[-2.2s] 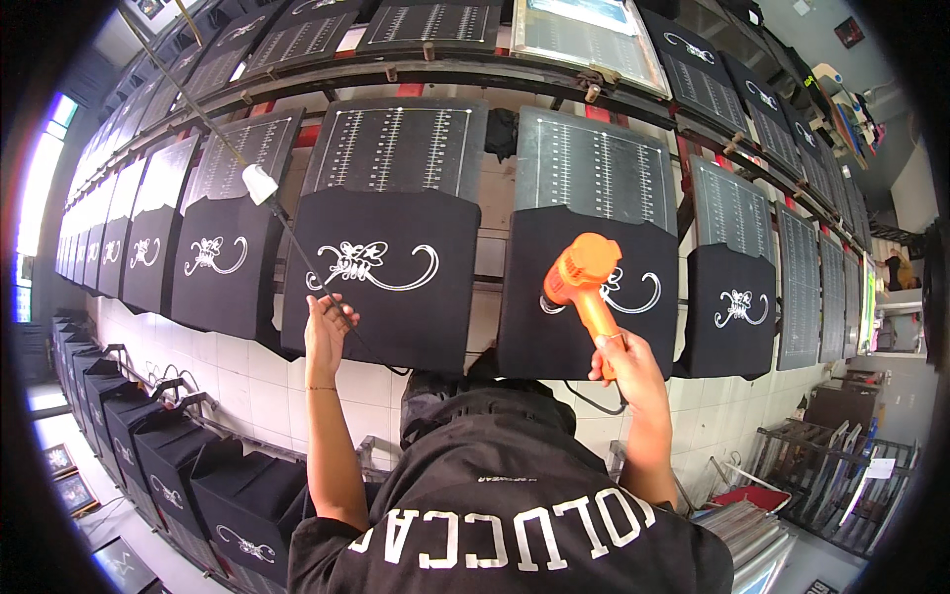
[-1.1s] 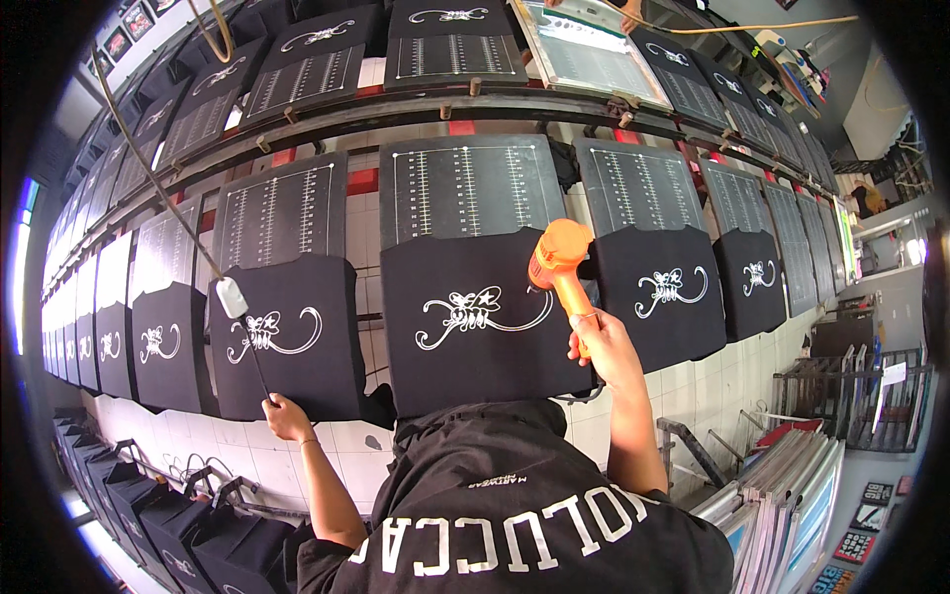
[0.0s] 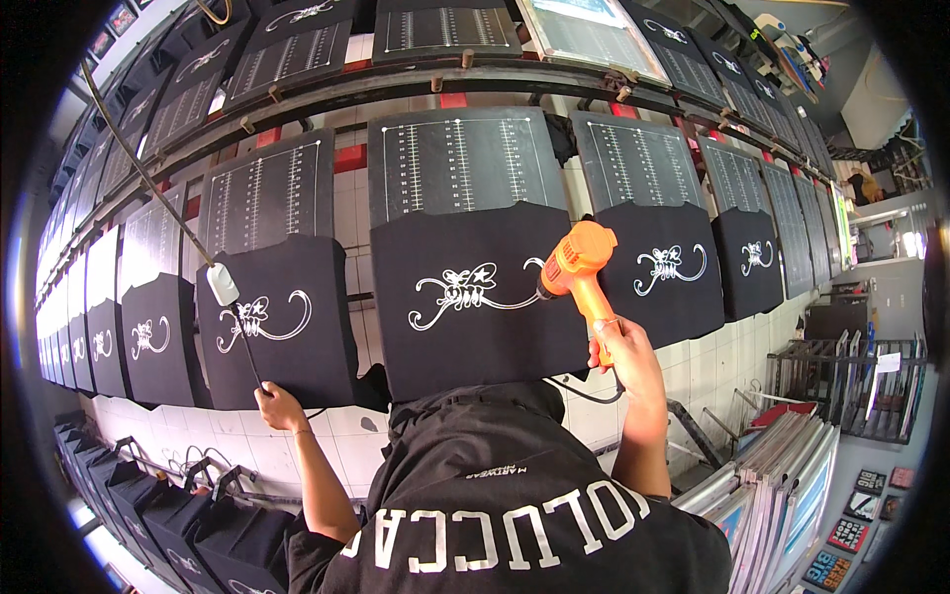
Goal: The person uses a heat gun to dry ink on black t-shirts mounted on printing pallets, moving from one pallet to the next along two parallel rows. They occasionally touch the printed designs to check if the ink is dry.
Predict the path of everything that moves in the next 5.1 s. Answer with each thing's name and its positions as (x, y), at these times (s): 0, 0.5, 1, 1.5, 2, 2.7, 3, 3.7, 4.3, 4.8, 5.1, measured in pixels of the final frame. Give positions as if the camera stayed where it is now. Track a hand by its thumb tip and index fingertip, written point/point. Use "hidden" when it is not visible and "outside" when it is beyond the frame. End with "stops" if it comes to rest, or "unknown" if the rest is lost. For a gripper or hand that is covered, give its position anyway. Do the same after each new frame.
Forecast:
orange heat gun: (580, 269) (562, 284) (529, 282) (500, 274) (484, 280) (455, 252) (473, 254) (510, 245) (502, 269) (425, 264) (417, 269)
power cord with white plug: (223, 285) (203, 288) (218, 284) (199, 279) (207, 277) (206, 279) (206, 279) (204, 279) (206, 278) (215, 276) (220, 271)
left hand: (264, 382)/(269, 392) (262, 382)/(269, 391) (268, 382)/(270, 391) (243, 378)/(246, 386) (244, 376)/(245, 384) stops
right hand: (597, 321)/(592, 329) (585, 344)/(580, 348) (562, 337)/(559, 344) (522, 336)/(519, 339) (515, 339)/(512, 340) (484, 306)/(485, 309) (497, 310)/(499, 315) (526, 299)/(525, 309) (523, 327)/(521, 331) (449, 321)/(450, 325) (440, 325)/(445, 335)

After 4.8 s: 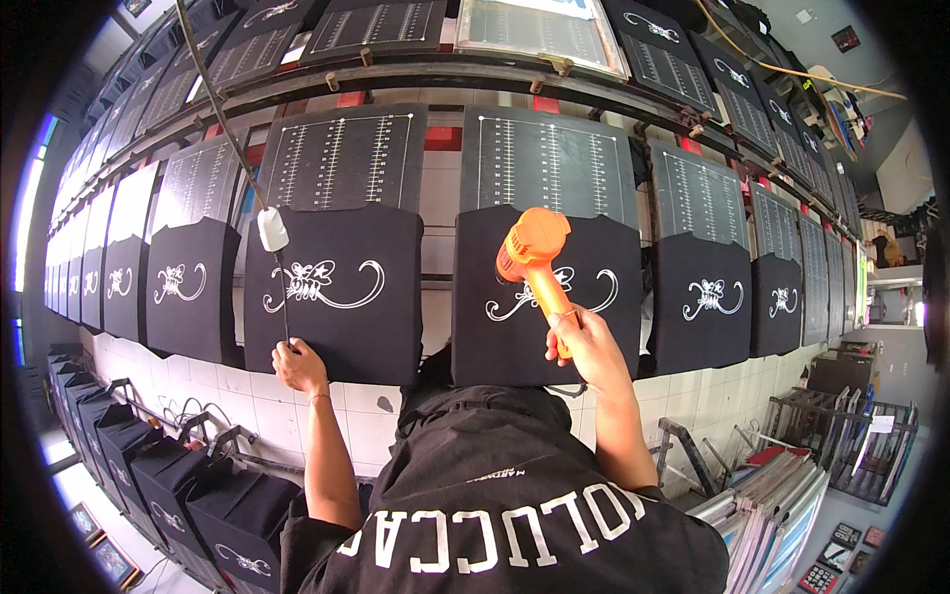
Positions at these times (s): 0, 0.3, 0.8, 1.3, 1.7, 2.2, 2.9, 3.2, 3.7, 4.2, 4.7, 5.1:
orange heat gun: (534, 258) (527, 262) (561, 277) (549, 283) (569, 294) (557, 291) (518, 306) (519, 294) (432, 281) (340, 247) (354, 244) (354, 260)
power cord with white plug: (272, 230) (279, 226) (276, 225) (278, 223) (277, 221) (278, 220) (279, 220) (278, 220) (207, 255) (163, 268) stops
left hand: (292, 339)/(290, 347) (294, 337)/(294, 346) (295, 336)/(292, 343) (295, 336)/(293, 343) (296, 336)/(293, 343) (294, 335)/(293, 343) (295, 335)/(297, 346) (291, 338)/(291, 348) (202, 347)/(197, 343) (182, 330)/(175, 327) stops
right hand: (553, 315)/(546, 319) (545, 318)/(542, 328) (572, 332)/(565, 333) (564, 341)/(557, 346) (573, 351)/(570, 351) (567, 352)/(562, 353) (542, 368)/(537, 367) (542, 353)/(536, 352) (448, 348)/(451, 354) (339, 303)/(349, 311) (346, 300)/(358, 304) unknown

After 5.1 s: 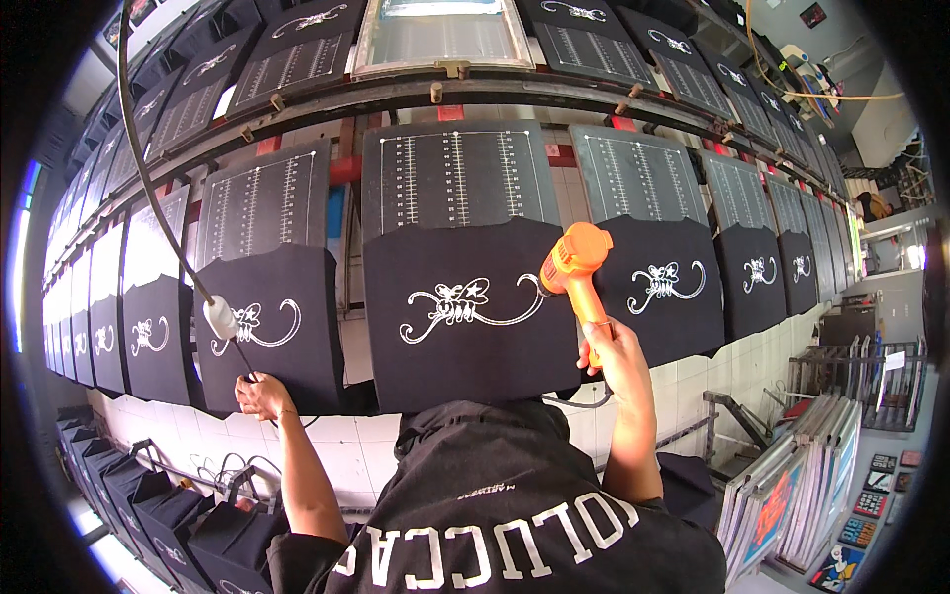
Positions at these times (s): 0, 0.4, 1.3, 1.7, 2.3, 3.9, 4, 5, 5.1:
orange heat gun: (568, 272) (571, 287) (512, 304) (485, 294) (467, 297) (499, 265) (499, 265) (426, 278) (416, 275)
power cord with white plug: (221, 318) (229, 323) (238, 309) (241, 306) (241, 310) (221, 311) (228, 307) (242, 315) (242, 307)
left hand: (254, 375)/(241, 378) (254, 374)/(241, 378) (256, 373)/(241, 378) (256, 373)/(243, 378) (255, 374)/(244, 379) (230, 395)/(221, 401) stops

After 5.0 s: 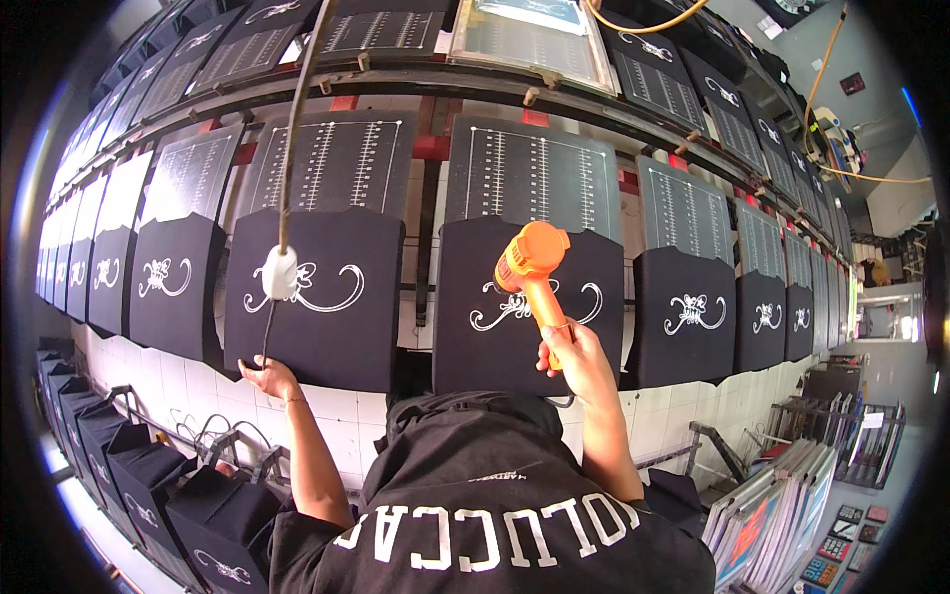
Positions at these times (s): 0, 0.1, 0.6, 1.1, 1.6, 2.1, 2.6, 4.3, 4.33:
orange heat gun: (533, 270) (526, 266) (534, 272) (536, 291) (552, 302) (528, 306) (503, 311) (328, 247) (325, 248)
power cord with white plug: (279, 273) (281, 265) (286, 270) (284, 271) (280, 268) (277, 262) (285, 252) (155, 246) (158, 248)
left hand: (253, 356)/(239, 362) (255, 355)/(240, 360) (255, 356)/(239, 360) (254, 355)/(240, 360) (254, 355)/(240, 361) (255, 354)/(239, 360) (256, 351)/(240, 356) (162, 330)/(152, 336) (161, 329)/(152, 337)
right hand: (547, 327)/(541, 331) (541, 325)/(535, 330) (546, 330)/(542, 333) (552, 352)/(547, 354) (568, 359)/(562, 363) unknown

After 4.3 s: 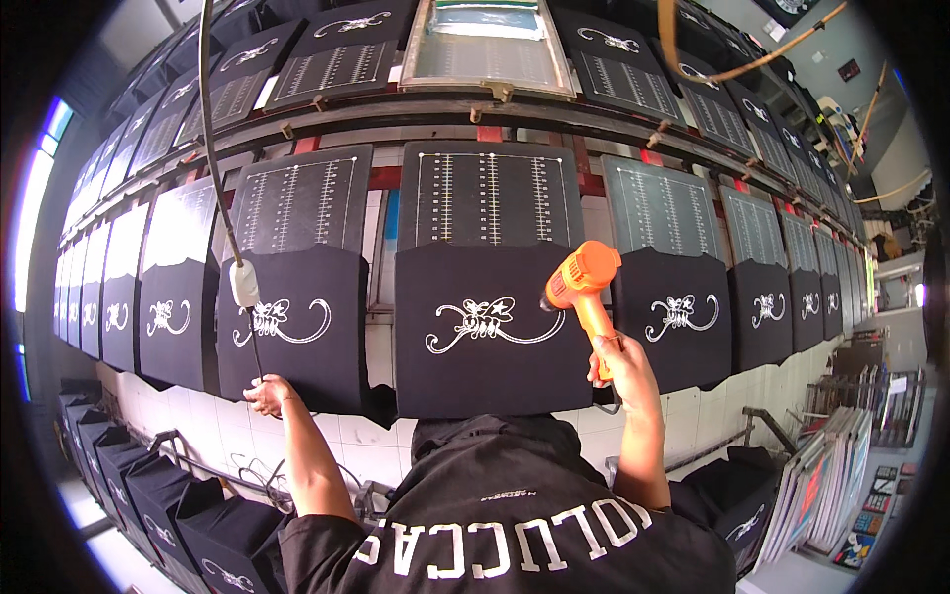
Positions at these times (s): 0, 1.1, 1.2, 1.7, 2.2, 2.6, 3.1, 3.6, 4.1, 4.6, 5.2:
orange heat gun: (583, 287) (595, 305) (591, 313) (564, 329) (522, 318) (496, 316) (493, 285) (530, 279) (532, 301) (472, 299) (443, 298)
power cord with white plug: (245, 284) (244, 286) (242, 284) (251, 282) (246, 280) (247, 288) (260, 288) (255, 287) (234, 311) (261, 299) (266, 296)
left hand: (258, 377)/(245, 387) (251, 373)/(243, 388) (251, 372)/(244, 388) (253, 372)/(245, 389) (255, 372)/(246, 389) (256, 371)/(245, 389) (256, 371)/(246, 390) (254, 372)/(245, 387) (238, 375)/(228, 382) (241, 367)/(231, 369) (243, 367)/(234, 367)
right hand: (598, 337)/(592, 344) (601, 356)/(595, 363) (599, 366)/(594, 370) (581, 386)/(577, 390) (544, 376)/(541, 377) (523, 370)/(522, 374) (515, 340)/(516, 347) (540, 335)/(539, 342) (537, 357)/(536, 364) (479, 357)/(481, 358) (456, 355)/(462, 361)

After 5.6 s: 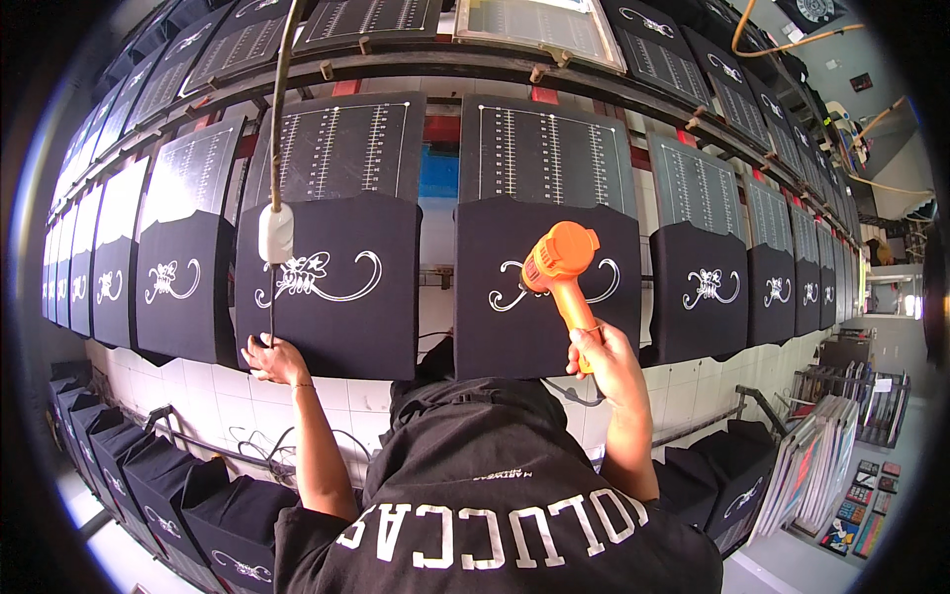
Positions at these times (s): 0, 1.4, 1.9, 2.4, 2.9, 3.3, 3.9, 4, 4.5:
orange heat gun: (561, 270) (534, 297) (522, 281) (482, 277) (339, 238) (338, 234) (358, 245) (359, 248) (345, 275)
power cord with white plug: (276, 235) (294, 233) (288, 231) (144, 290) (162, 239) stops
left hand: (262, 335)/(250, 337) (264, 336)/(251, 337) (263, 340)/(254, 339) (172, 359)/(165, 358) (169, 327)/(164, 336) stops
right hand: (578, 330)/(571, 333) (558, 360)/(553, 361) (545, 343)/(540, 342) (497, 344)/(496, 344) (336, 296)/(347, 307) (335, 290)/(345, 300) (354, 304)/(364, 316) (355, 309)/(364, 321) (346, 342)/(356, 346)

